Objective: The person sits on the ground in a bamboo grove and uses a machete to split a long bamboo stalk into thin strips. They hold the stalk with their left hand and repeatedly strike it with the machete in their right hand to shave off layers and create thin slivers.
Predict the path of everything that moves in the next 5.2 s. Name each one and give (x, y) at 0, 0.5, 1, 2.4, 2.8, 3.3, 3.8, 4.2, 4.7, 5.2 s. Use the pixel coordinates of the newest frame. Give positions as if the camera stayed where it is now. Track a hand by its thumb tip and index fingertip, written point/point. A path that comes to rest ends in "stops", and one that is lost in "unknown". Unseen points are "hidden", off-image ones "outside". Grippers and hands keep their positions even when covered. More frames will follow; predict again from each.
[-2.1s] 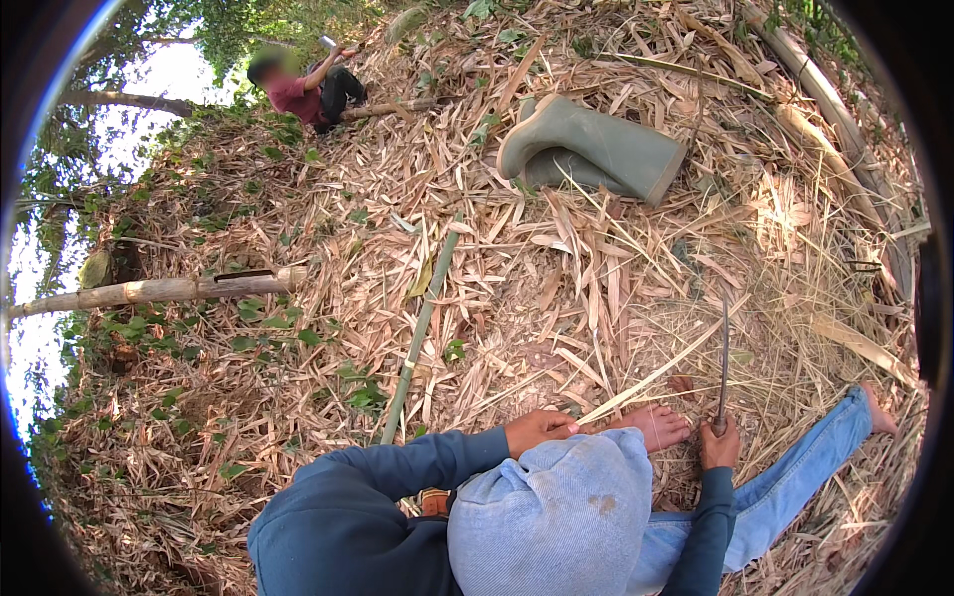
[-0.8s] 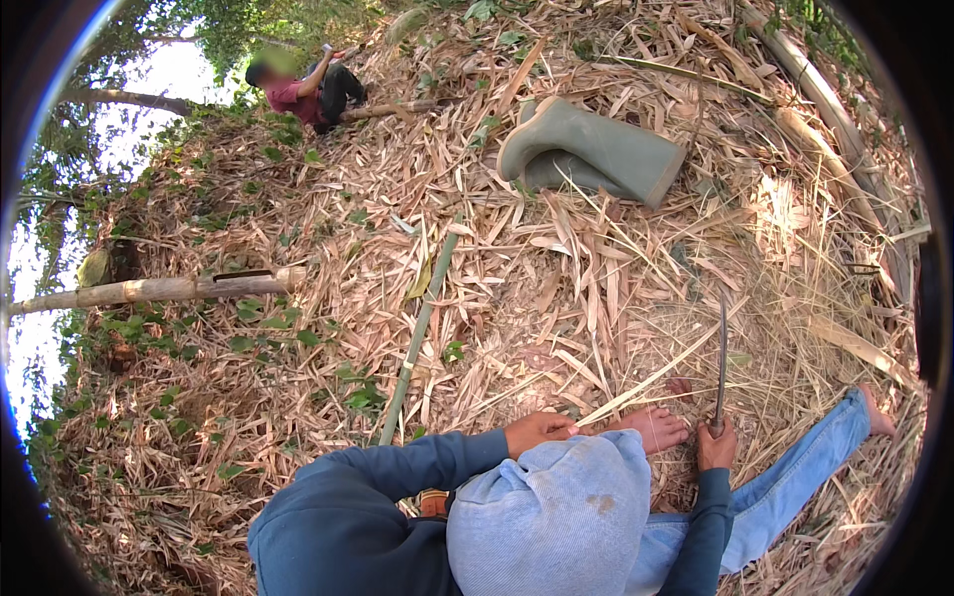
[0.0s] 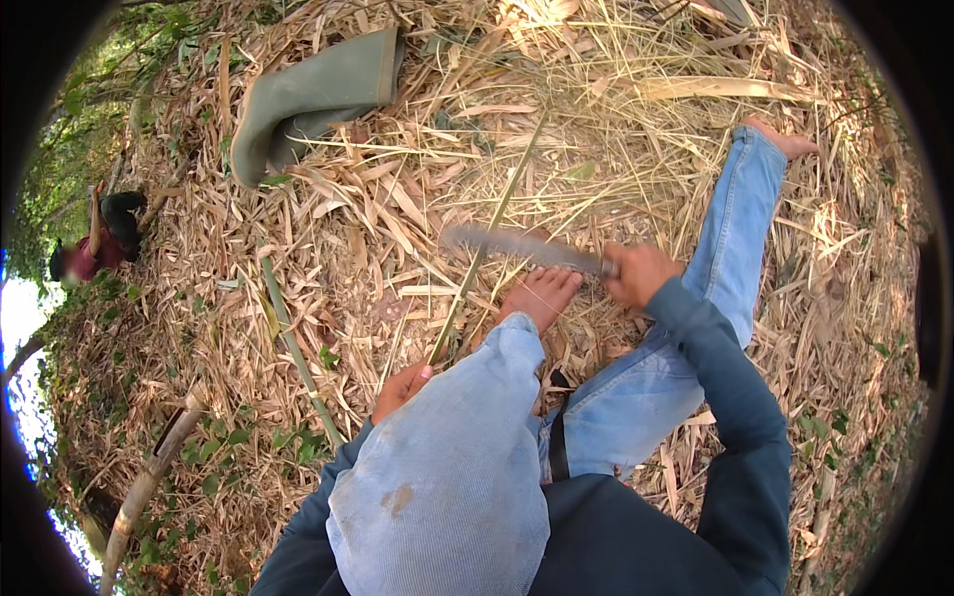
machete: (537, 250) (586, 178) (521, 302) (543, 232) (552, 216) (534, 280) (576, 182) (557, 200) (523, 305) (566, 174)
long flat bamboo strip: (483, 250) (488, 250) (479, 256) (480, 253) (475, 255) (475, 261) (476, 265) (479, 254) (483, 256) (465, 263)
left hand: (479, 338)/(487, 316) (573, 299)/(574, 272) (555, 293)/(567, 275) (562, 294)/(574, 276) (555, 292)/(570, 274) (561, 293)/(571, 276) stops
right hand: (611, 267)/(618, 254) (629, 234)/(635, 228) (600, 296)/(606, 281) (609, 272)/(613, 259) (622, 236)/(627, 232) (614, 296)/(616, 282) (624, 235)/(628, 225) (613, 254)/(618, 243) (591, 320)/(596, 303) (606, 238)/(612, 229)

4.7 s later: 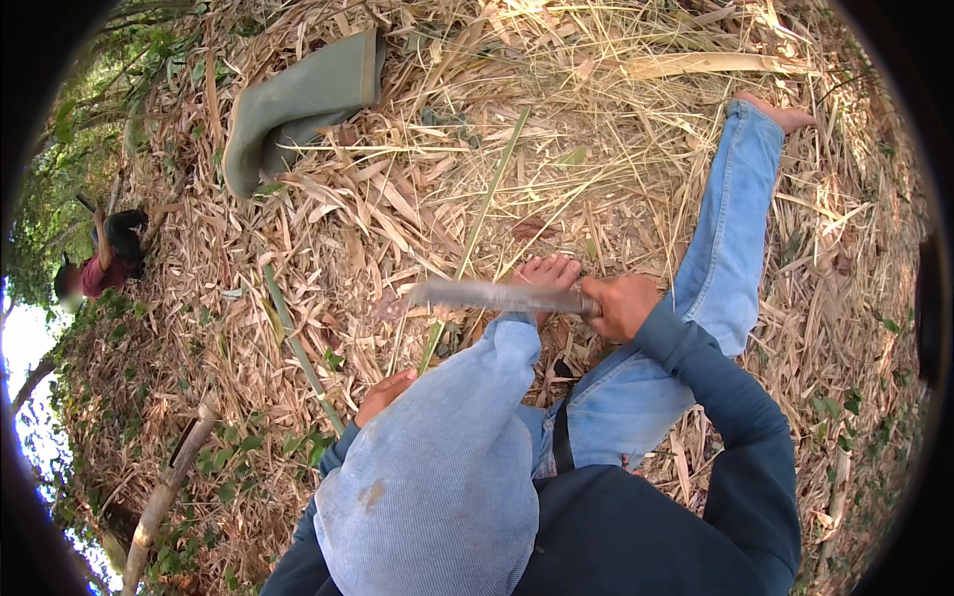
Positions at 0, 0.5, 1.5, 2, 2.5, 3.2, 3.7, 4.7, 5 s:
machete: (513, 298) (545, 157) (512, 212) (527, 168) (494, 270) (543, 145) (508, 266) (490, 298) (495, 309)
long flat bamboo strip: (470, 250) (451, 260) (446, 253) (446, 251) (451, 244) (448, 256) (463, 246) stops
left hand: (559, 284)/(566, 258) (555, 281)/(564, 259) (554, 283)/(564, 261) (554, 283)/(562, 264) (547, 280)/(546, 259) (553, 281)/(563, 260) (549, 286)/(557, 269) (555, 281)/(566, 261) (560, 285)/(567, 258)
right hand: (586, 308)/(589, 290) (594, 220)/(600, 210) (587, 233)/(592, 220) (588, 214)/(595, 204) (571, 282)/(570, 263) (588, 196)/(596, 189) (578, 303)/(580, 283) (581, 291)/(582, 275) (584, 304)/(585, 287)

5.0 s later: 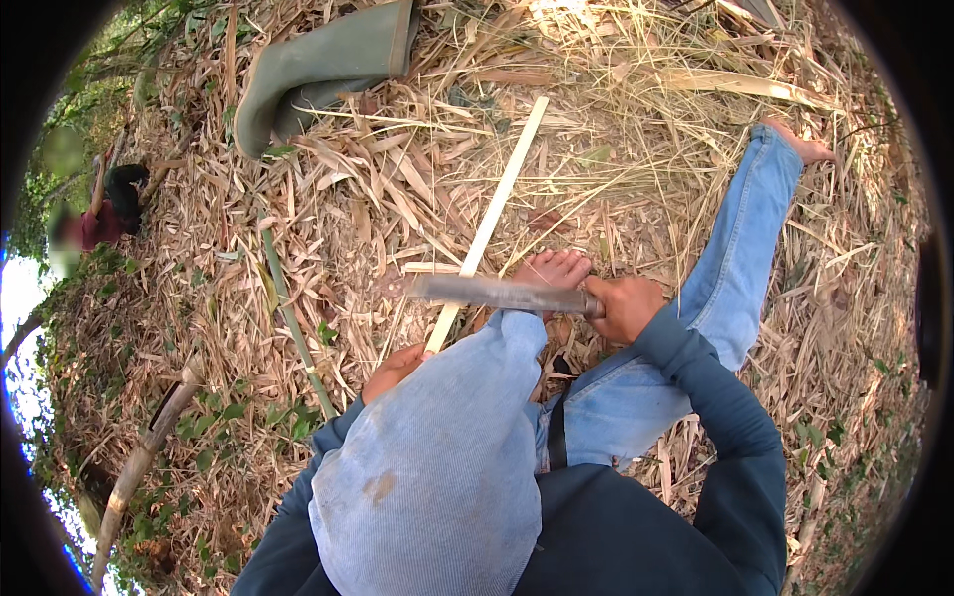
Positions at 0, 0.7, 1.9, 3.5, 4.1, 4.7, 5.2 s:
machete: (511, 295) (527, 303) (539, 245) (577, 186) (651, 158) (651, 158) (650, 146)
long flat bamboo strip: (483, 235) (497, 235) (489, 236) (488, 239) (440, 287) (569, 129) (556, 138)
left hand: (574, 283)/(586, 259) (438, 349)/(454, 355) (507, 316)/(512, 296) (570, 281)/(583, 264) (357, 308)/(335, 316) (565, 233)/(569, 218) (552, 252)/(562, 246)
right hand: (598, 305)/(602, 289) (607, 296)/(612, 283) (607, 296)/(609, 279) (629, 231)/(640, 226) (575, 251)/(582, 217) (576, 201)/(565, 216) (681, 206)/(696, 191)

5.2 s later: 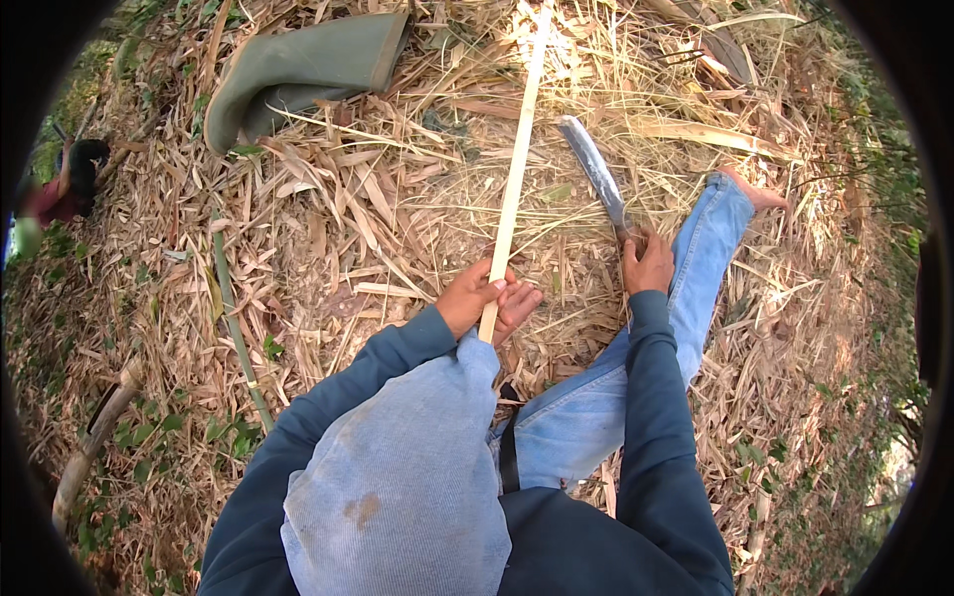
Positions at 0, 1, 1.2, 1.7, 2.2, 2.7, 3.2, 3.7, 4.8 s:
machete: (605, 185) (602, 185) (605, 183) (605, 183) (605, 183) (610, 188) (595, 200) (509, 236) (508, 242)
long flat bamboo strip: (517, 171) (525, 155) (528, 149) (528, 150) (533, 144) (543, 137) (517, 144) (505, 173) (487, 201)
left hand: (504, 283)/(513, 277) (508, 266)/(519, 269) (512, 264)/(523, 268) (512, 267)/(520, 268) (514, 266)/(524, 269) (501, 251)/(511, 257) (467, 249)/(481, 256) (441, 303)/(450, 321) (417, 329)/(418, 355)
right hand: (629, 242)/(645, 228) (622, 243)/(642, 229) (625, 240)/(645, 227) (625, 240)/(642, 231) (625, 240)/(643, 228) (622, 243)/(640, 230) (588, 276)/(604, 271) (570, 281)/(583, 264) (580, 269)/(583, 254)

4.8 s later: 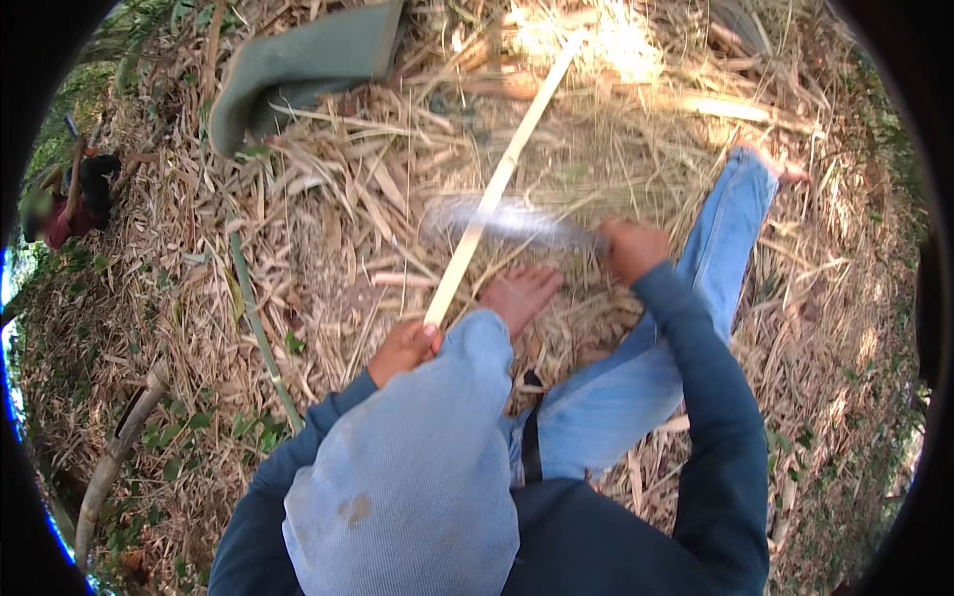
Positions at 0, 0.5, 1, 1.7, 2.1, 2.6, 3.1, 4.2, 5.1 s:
machete: (522, 226) (544, 172) (527, 188) (475, 259) (477, 252) (475, 275) (528, 172) (516, 241) (531, 221)
left hand: (434, 320)/(436, 346) (433, 322)/(435, 351) (427, 331)/(427, 359) (424, 324)/(425, 353) (422, 329)/(422, 357) (425, 327)/(424, 355) (421, 312)/(421, 340) (407, 315)/(403, 341) (418, 306)/(413, 330)
right hand: (599, 251)/(601, 235) (596, 231)/(607, 217) (587, 247)/(599, 232) (566, 272)/(574, 255) (557, 281)/(569, 268) (569, 274)/(577, 252) (565, 254)/(571, 245) (605, 237)/(605, 224) (617, 230)/(620, 220)

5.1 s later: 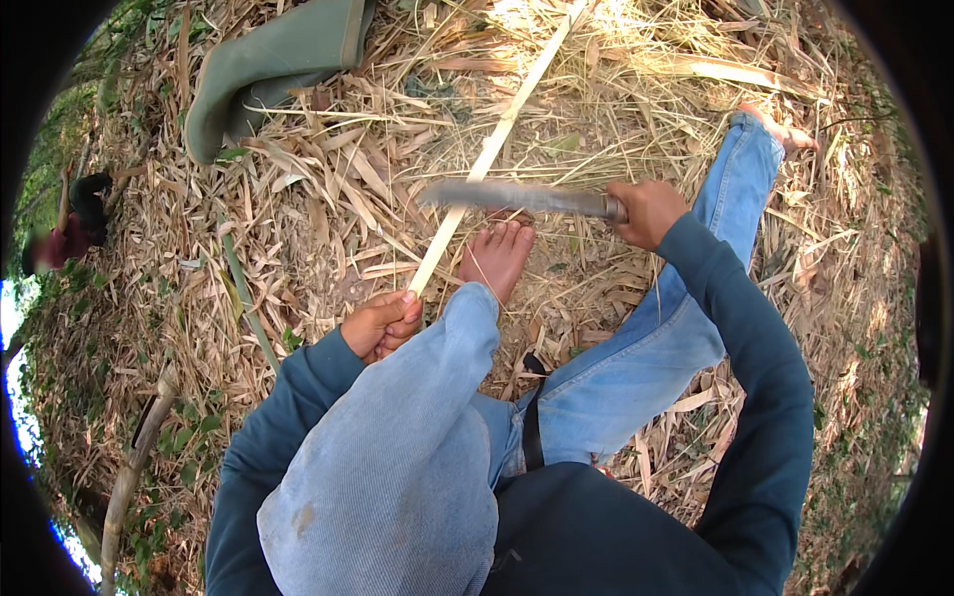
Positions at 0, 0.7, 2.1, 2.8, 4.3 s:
machete: (528, 198) (548, 144) (539, 206) (560, 156) (495, 240)
long flat bamboo strip: (490, 152) (496, 146) (481, 167) (488, 168) (481, 178)
left hand: (411, 295)/(407, 320) (432, 284)/(432, 309) (437, 259)/(453, 277) (442, 246)/(443, 273) (410, 310)/(413, 340)
right hand: (619, 205)/(622, 194) (600, 214)/(607, 205) (555, 268)/(571, 259) (624, 213)/(634, 199) (580, 266)/(590, 252)

